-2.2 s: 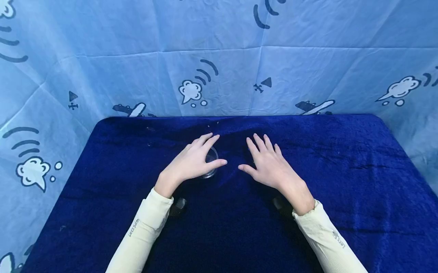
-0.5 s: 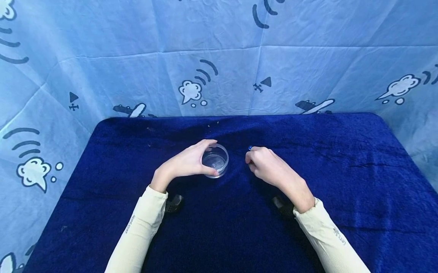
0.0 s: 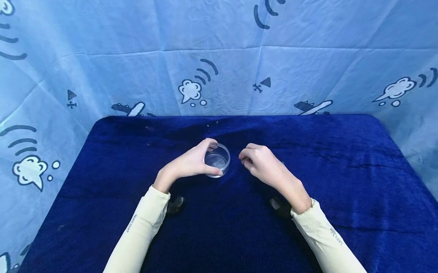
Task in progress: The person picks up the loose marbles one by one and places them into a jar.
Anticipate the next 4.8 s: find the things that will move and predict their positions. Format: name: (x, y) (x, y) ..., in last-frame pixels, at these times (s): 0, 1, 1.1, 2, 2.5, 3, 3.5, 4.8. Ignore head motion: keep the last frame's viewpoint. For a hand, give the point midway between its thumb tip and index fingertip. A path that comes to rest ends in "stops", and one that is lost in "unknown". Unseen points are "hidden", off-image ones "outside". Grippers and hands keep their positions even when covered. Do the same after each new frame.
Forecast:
right hand: (251, 160) (245, 154) (245, 154) (240, 156) stops

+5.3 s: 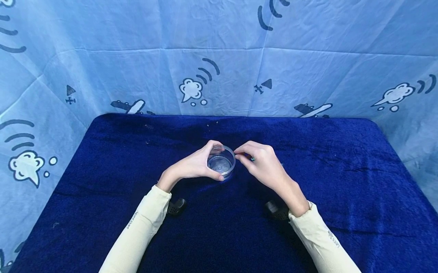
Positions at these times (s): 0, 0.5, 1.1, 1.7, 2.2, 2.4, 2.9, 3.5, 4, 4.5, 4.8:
dark glass marble: (281, 165) (281, 165) (281, 165) (281, 165) (281, 165) (281, 165) (281, 166) (281, 157) (276, 152) (276, 147) (277, 146)
right hand: (244, 155) (254, 149) (273, 143) (287, 154) (288, 162) (288, 163) (287, 166) (288, 156) (284, 152) (286, 146) (286, 145)

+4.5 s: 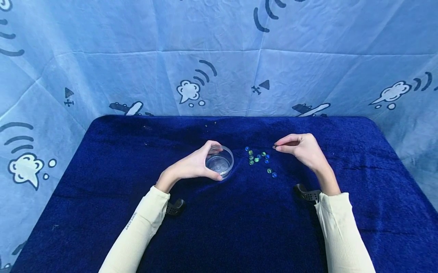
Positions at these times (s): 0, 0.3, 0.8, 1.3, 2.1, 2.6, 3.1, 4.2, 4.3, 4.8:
dark glass marble: (274, 147) (274, 146) (270, 145) (268, 145) (266, 145) (263, 146) (260, 146) (240, 152) (237, 153) (229, 158)
right hand: (284, 146) (284, 145) (280, 145) (277, 145) (275, 144) (273, 145) (269, 145) (249, 151) (246, 153) (238, 157)

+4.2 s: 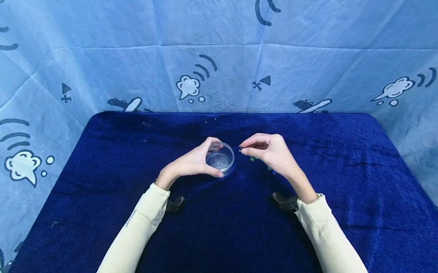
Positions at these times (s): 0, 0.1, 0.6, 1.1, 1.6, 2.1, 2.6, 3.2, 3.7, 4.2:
dark glass marble: (240, 149) (237, 151) (229, 155) (228, 155) hidden hidden hidden hidden hidden hidden
right hand: (250, 149) (247, 150) (238, 155) (238, 155) (237, 155) (237, 154) (240, 150) (263, 137) (273, 136) (276, 141)

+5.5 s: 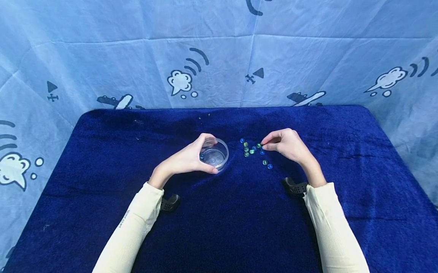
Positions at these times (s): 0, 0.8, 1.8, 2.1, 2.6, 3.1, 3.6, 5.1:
blue glass marble: (263, 147) (263, 147) (262, 148) (262, 146) (263, 142) (265, 137) (264, 134) (223, 148)
right hand: (271, 146) (270, 147) (270, 147) (271, 147) (272, 142) (274, 137) (272, 134) (232, 148)

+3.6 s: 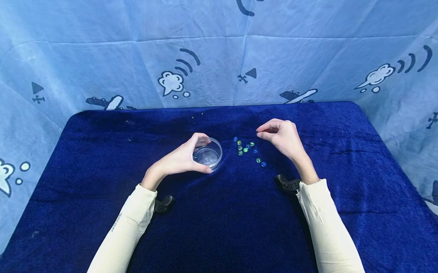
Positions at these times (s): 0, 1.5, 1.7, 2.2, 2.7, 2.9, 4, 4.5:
blue glass marble: (257, 133) (216, 148) (216, 148) (216, 149) (210, 161) (207, 163) hidden hidden
right hand: (266, 133) (226, 148) (225, 148) (225, 148) (225, 149) (225, 149) (250, 130) (261, 129)

